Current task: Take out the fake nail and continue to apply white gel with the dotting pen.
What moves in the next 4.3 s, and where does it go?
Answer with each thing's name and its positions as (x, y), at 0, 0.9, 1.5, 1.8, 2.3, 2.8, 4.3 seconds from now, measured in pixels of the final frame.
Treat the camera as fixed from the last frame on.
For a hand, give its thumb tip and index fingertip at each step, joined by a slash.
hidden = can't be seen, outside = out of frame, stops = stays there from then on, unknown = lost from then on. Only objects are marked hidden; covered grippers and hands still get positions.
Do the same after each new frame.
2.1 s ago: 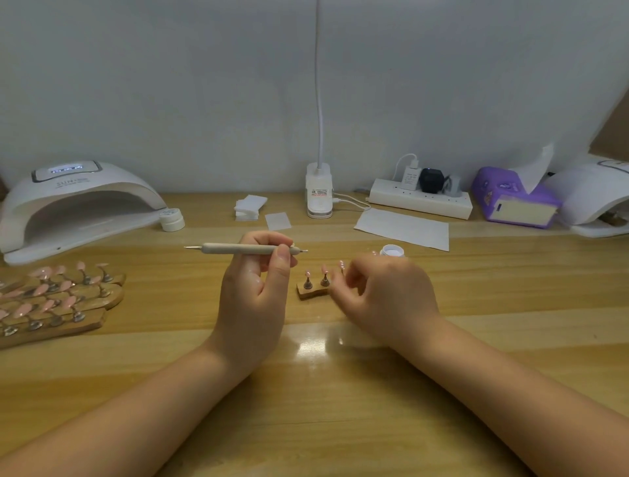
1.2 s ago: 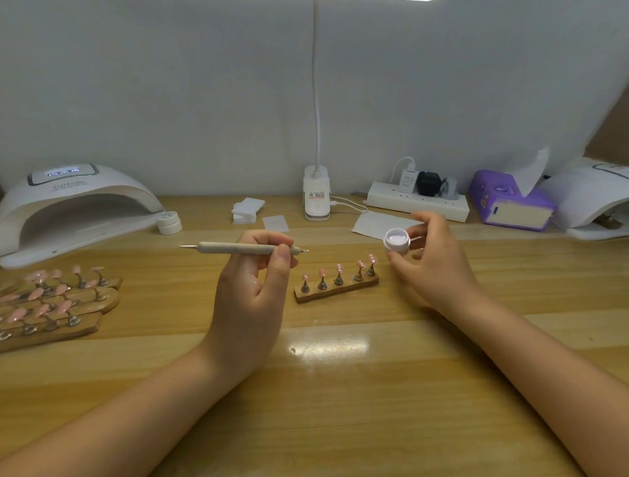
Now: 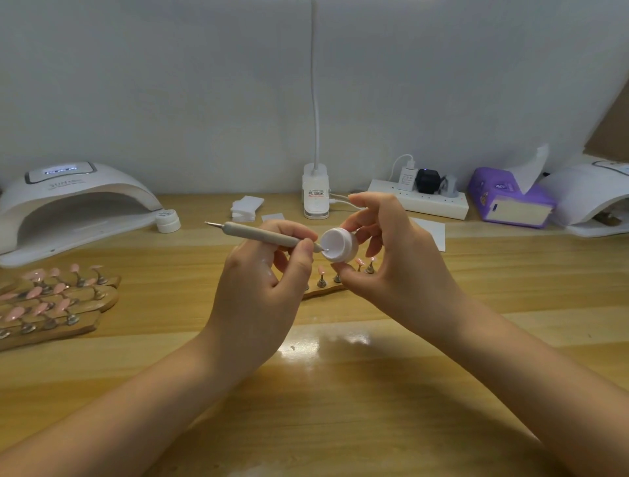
dotting pen: (266, 236) (269, 238) (246, 224) (246, 228) (235, 232) (238, 233) (240, 234)
open white gel jar: (338, 245) (334, 249) (330, 248) (331, 246) (352, 230) (402, 251) (402, 250)
left hand: (311, 239)/(320, 238) (312, 240)/(321, 240) (276, 215)/(293, 226) (272, 216)/(288, 230) (255, 216)/(272, 229) (257, 218)/(273, 233) (260, 219)/(276, 237)
right hand: (327, 269)/(344, 199) (321, 274)/(339, 204) (314, 271)/(341, 204) (316, 268)/(345, 205) (339, 247)/(371, 199) (395, 252)/(415, 225) (318, 274)/(309, 273)

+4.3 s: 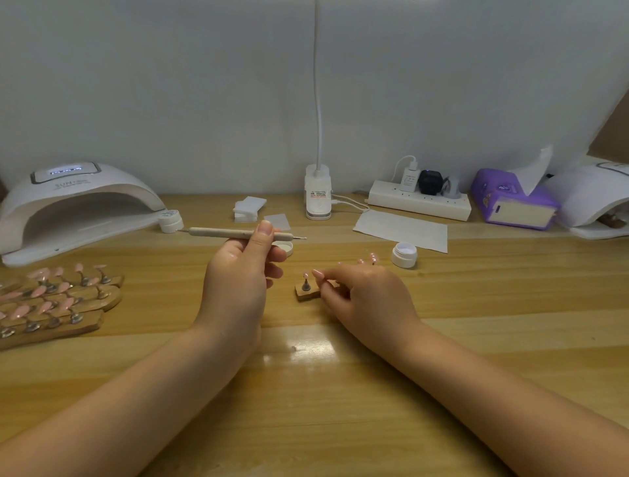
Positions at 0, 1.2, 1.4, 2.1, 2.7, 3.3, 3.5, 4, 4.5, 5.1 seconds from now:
dotting pen: (242, 234) (249, 228) (250, 228) (254, 232) (251, 234) (252, 233) (254, 234) (254, 233) (240, 227) (252, 231)
pink fake nail on metal stand: (320, 277) (326, 247) stops
left hand: (262, 220)/(278, 238) (302, 229)/(310, 229) (303, 227)/(309, 229) (303, 230)/(310, 230) (301, 230)/(311, 229) (303, 233)/(311, 231) (303, 235)/(311, 231) (303, 234)/(311, 232) (295, 224)/(306, 222) (305, 229)/(307, 230)
right hand: (319, 275)/(311, 273) (323, 259)/(320, 250) (322, 259)/(318, 251) (324, 260)/(318, 250) (324, 260)/(318, 248) stops

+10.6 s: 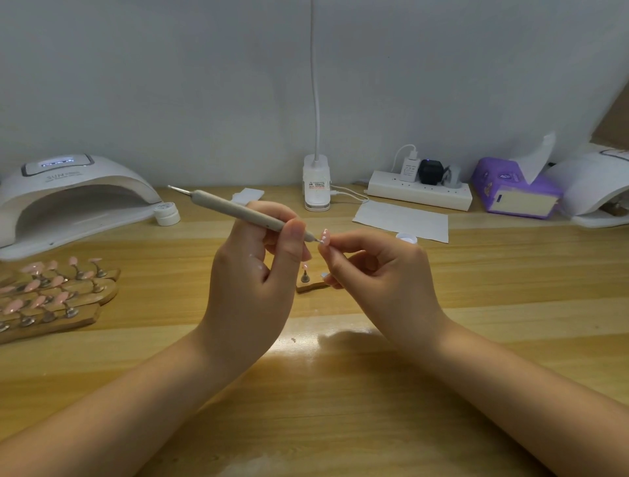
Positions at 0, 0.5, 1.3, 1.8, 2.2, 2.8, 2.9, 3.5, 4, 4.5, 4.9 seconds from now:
dotting pen: (249, 214) (242, 213) (247, 216) (250, 218) (218, 207) (227, 234) (232, 236) (230, 237) (227, 237) (230, 238) (237, 227)
open white gel jar: (407, 239) (407, 239) (407, 239) (407, 239) (407, 239) (407, 239) (407, 239) (407, 239) (407, 239) (406, 243) (372, 217)
pink fake nail on metal stand: (324, 237) (325, 238) (325, 236) (326, 237) (339, 225) (322, 248) (321, 252) (323, 265) stops
left hand: (297, 218)/(301, 219) (293, 214)/(301, 215) (295, 217)/(301, 218) (299, 218)/(304, 220) (279, 198)/(288, 200) (261, 227)/(273, 229) (265, 230)/(277, 232) (259, 230)/(271, 232) (256, 230)/(270, 232) (259, 231)/(272, 233) (279, 218)/(289, 223)
right hand: (324, 250)/(317, 238) (325, 250)/(318, 239) (324, 249)/(320, 238) (325, 250)/(318, 235) (332, 239)/(327, 230) (319, 255)/(319, 256) (318, 255)/(318, 260) (321, 263)/(327, 274) (382, 232)/(412, 178) (394, 245)/(426, 205) (358, 238)/(387, 180)

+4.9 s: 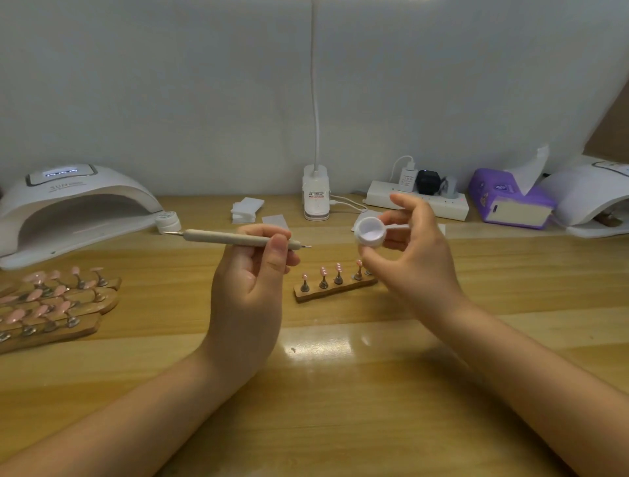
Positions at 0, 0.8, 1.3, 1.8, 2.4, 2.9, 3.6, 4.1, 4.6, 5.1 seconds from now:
dotting pen: (239, 239) (268, 243) (257, 231) (247, 226) (251, 233) (252, 233) (243, 250) (254, 254) (266, 264) (261, 262)
open white gel jar: (371, 231) (328, 260) (326, 260) (323, 258) (325, 257) (377, 228) (396, 252) stops
wooden nail holder strip: (337, 287) (337, 287) (337, 287) (337, 287) (337, 287) (337, 287) (337, 287) (337, 287) (322, 294) (310, 299)
left hand: (280, 231)/(290, 235) (307, 248)/(314, 243) (301, 232)/(306, 232) (275, 215)/(285, 236) (276, 217)/(292, 241) (272, 223)/(289, 224) (264, 244)/(278, 242) (280, 251)/(288, 249) (296, 258)/(304, 258) (289, 255)/(298, 256)
right hand: (357, 248)/(385, 192) (321, 284)/(336, 213) (318, 285)/(334, 214) (311, 282)/(336, 215) (314, 278)/(341, 214) (363, 236)/(400, 197) (393, 247)/(403, 219) (320, 295)/(322, 292) (312, 289)/(309, 288) (313, 286)/(311, 289)

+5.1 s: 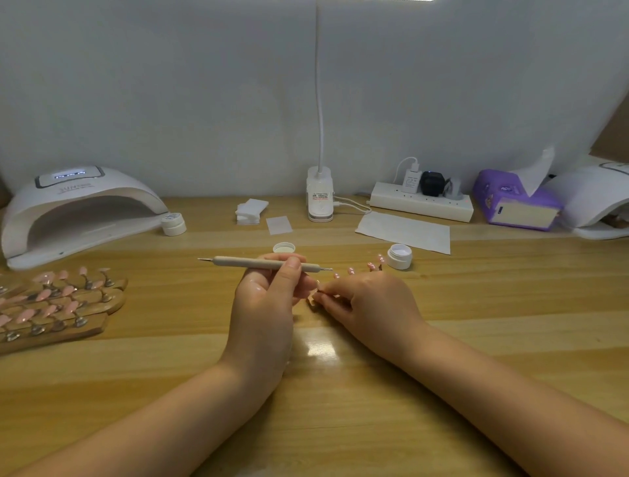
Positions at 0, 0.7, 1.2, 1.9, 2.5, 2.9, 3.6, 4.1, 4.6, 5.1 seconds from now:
dotting pen: (265, 264) (256, 257) (261, 239) (267, 241) stops
pink fake nail on metal stand: (317, 286) (328, 281) (332, 265) (332, 256) stops
wooden nail holder strip: (314, 300) (318, 279) (325, 280) stops
left hand: (293, 256)/(302, 257) (282, 250)/(291, 252) (304, 239)/(308, 240) (312, 240)/(317, 237) (310, 241)/(315, 238) (313, 240)/(318, 237) (306, 235)/(313, 234) stops
right hand: (317, 287)/(315, 290) (327, 281)/(325, 288) (328, 269)/(328, 267) (330, 264)/(327, 258) stops

